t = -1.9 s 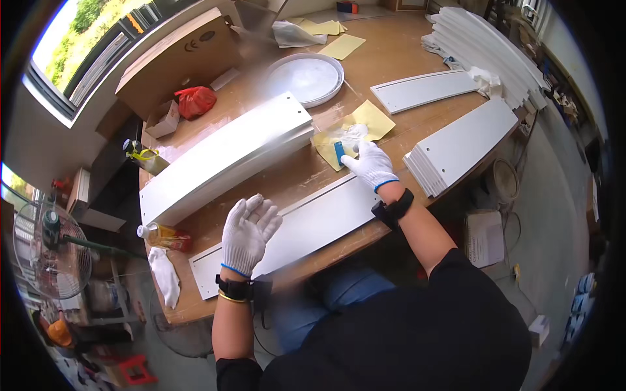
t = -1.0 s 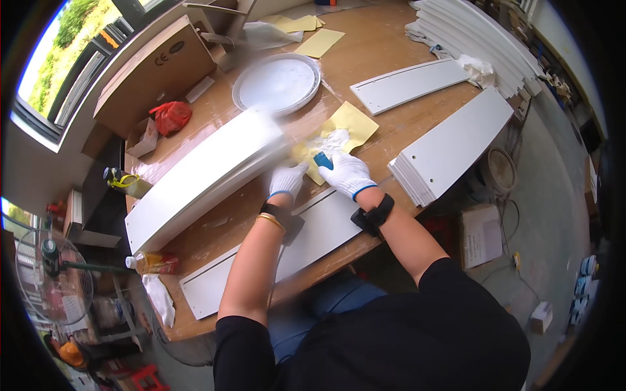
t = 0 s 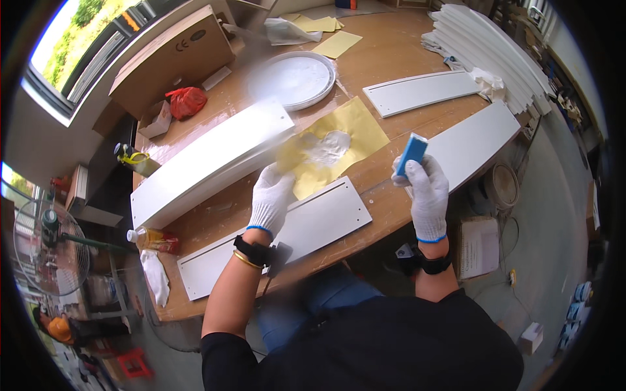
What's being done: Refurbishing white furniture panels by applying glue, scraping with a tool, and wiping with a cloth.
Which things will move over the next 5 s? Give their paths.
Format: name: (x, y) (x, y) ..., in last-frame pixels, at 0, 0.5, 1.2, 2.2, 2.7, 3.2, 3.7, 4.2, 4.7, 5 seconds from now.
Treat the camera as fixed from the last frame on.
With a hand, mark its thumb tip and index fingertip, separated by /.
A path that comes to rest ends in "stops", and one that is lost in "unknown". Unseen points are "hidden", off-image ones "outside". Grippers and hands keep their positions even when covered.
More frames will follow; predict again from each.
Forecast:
blue scraper block: (412, 154) (361, 174) (269, 217) (286, 216) (287, 210) (286, 210) (273, 193) (266, 205) stops
yellow paper smeared with white paste: (331, 147) (188, 269) (177, 342) hidden hidden hidden hidden hidden hidden hidden
left hand: (290, 172)/(288, 163) (186, 306)/(180, 294) (201, 359)/(197, 357) (213, 296)/(217, 296) (226, 289)/(228, 282) (162, 330)/(158, 324) (204, 320)/(194, 309) (163, 308)/(157, 296) (131, 338)/(122, 326) (161, 351)/(157, 342)
right hand: (409, 162)/(405, 158) (360, 185)/(361, 177) (279, 223)/(276, 210) (292, 217)/(295, 210) (294, 211)/(297, 202) (292, 217)/(302, 203) (280, 193)/(284, 182) (357, 216)/(360, 194) (352, 276)/(347, 264) (320, 343)/(315, 340)

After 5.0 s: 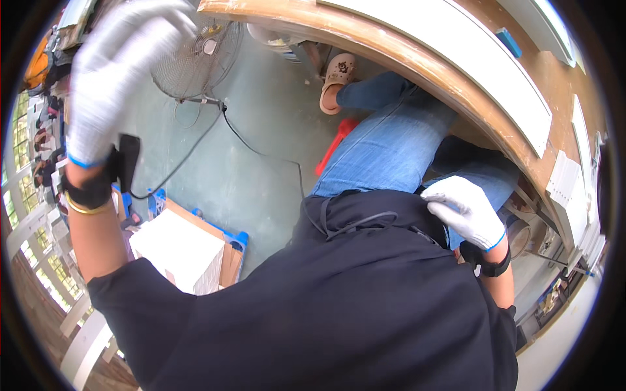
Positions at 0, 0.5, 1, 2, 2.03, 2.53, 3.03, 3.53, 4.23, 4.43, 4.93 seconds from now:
left hand: (172, 34)/(179, 14) (307, 260)/(306, 247) (300, 183)/(301, 177) (276, 164)/(280, 159) (273, 161)/(278, 156) (269, 86)/(285, 76) (459, 141)/(506, 119) (485, 121)/(515, 95) (469, 111)/(469, 74) (434, 75)/(431, 47) (435, 78)/(403, 48)
right hand: (434, 208)/(430, 200) (437, 211)/(432, 175) (383, 249)/(372, 235) (385, 226)/(376, 221) (387, 227)/(378, 221) (427, 217)/(407, 188) (546, 188)/(546, 163) (588, 120)/(582, 104) (573, 182)/(563, 161) (568, 194)/(561, 177) (595, 171)/(580, 149)

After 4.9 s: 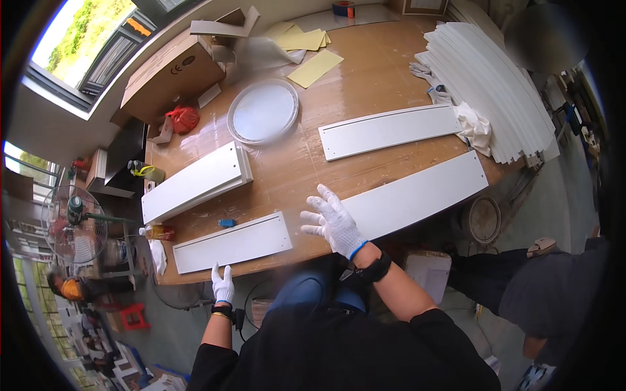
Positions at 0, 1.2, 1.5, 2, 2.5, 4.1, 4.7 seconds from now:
smooth yellow paper sheet: (315, 68) (315, 68) (315, 68) (315, 68) (317, 68) (383, 292) (457, 363)
left hand: (227, 268)/(214, 264) (213, 232)/(207, 225) (213, 229)/(208, 223) (231, 232)/(229, 221) (225, 232)/(224, 222) (384, 275)/(387, 265) (461, 352)/(464, 347)
right hand: (316, 201)/(320, 189) (281, 166)/(282, 166) (270, 207)/(277, 205) (312, 105)/(320, 106) (315, 92)/(323, 87) (388, 362)/(399, 350) outside

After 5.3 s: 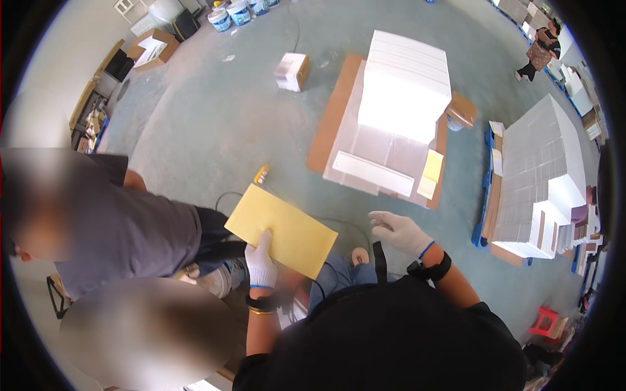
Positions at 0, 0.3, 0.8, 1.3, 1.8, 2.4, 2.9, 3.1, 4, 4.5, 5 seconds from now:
smooth yellow paper sheet: (282, 231) (248, 160) (203, 71) (197, 55) (200, 27) (199, 16) (198, 19) (202, 13) (214, 15) (221, 11) (221, 9)
left hand: (265, 233)/(266, 225) (237, 173)/(237, 167) (206, 93)/(210, 92) (183, 76)/(184, 76) (203, 48)/(206, 49) (196, 29)/(198, 29) (199, 29)/(200, 29) (201, 21)/(203, 22) (214, 14)/(215, 16) (221, 8)/(222, 9) (222, 7)/(223, 8)
right hand: (378, 230)/(374, 217) (308, 173)/(307, 158) (224, 94)/(226, 89) (209, 64)/(209, 66) (209, 32)/(211, 33) (241, 15)/(247, 15) (257, 8)/(262, 9) (251, 6)/(255, 7) (247, 19)/(249, 22) (246, 17)/(247, 19) (238, 14)/(239, 15)

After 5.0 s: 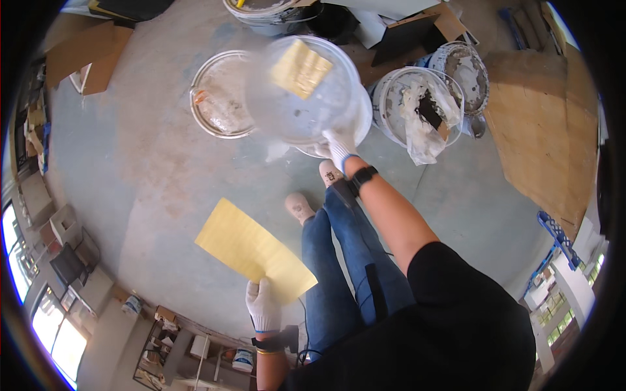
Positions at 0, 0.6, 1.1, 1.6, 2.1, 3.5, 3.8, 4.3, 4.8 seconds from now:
smooth yellow paper sheet: (255, 250) (249, 253) (257, 237) (259, 239) (263, 224) (303, 131) (336, 116) (346, 117) (346, 126)
round bucket lid with yellow scrap on top: (303, 90) (259, 77) stops
paste-coated wooden stick: hidden hidden (341, 130) (336, 123) (340, 122) (416, 190) (422, 200) stops
left hand: (263, 279)/(264, 270) (256, 280)/(256, 271) (260, 264)/(261, 257) (262, 266)/(263, 260) (267, 251)/(269, 244) (296, 145)/(294, 134) (321, 139)/(318, 127) (333, 142)/(331, 129) (335, 148)/(333, 133)
right hand: (323, 130)/(321, 132) (284, 104)/(286, 111) (347, 124)/(353, 121) (338, 135)/(345, 132) (344, 134)/(357, 131) (445, 272)/(453, 263) (454, 293)/(460, 274) (462, 291)/(469, 272) (467, 297)/(465, 285)

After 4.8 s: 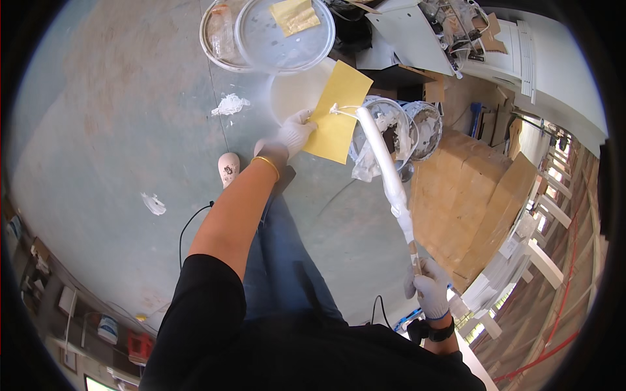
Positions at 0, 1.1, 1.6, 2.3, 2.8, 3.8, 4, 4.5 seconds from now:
smooth yellow paper sheet: (335, 112) (324, 106) (323, 106) (318, 100) (322, 96) (229, 83) (217, 83) (199, 83)
round bucket lid with yellow scrap on top: (285, 30) (285, 30) (285, 30) (285, 30) (285, 30) (285, 30) (288, 32) (293, 52)
paste-coated wooden stick: (394, 190) (383, 181) (379, 183) (386, 182) (391, 178) (298, 114) hidden hidden
left hand: (317, 125)/(318, 113) (303, 121)/(306, 109) (300, 121)/(301, 110) (297, 117)/(295, 106) (297, 114)/(297, 105) (224, 108)/(226, 97) (211, 111)/(212, 98) (192, 115)/(192, 100)
right hand: (415, 279)/(411, 270) (415, 277)/(410, 268) (413, 277)/(409, 270) (409, 281)/(406, 266) (409, 281)/(407, 266) (301, 113)/(310, 115) (293, 76)/(290, 85) (292, 101)/(295, 100)

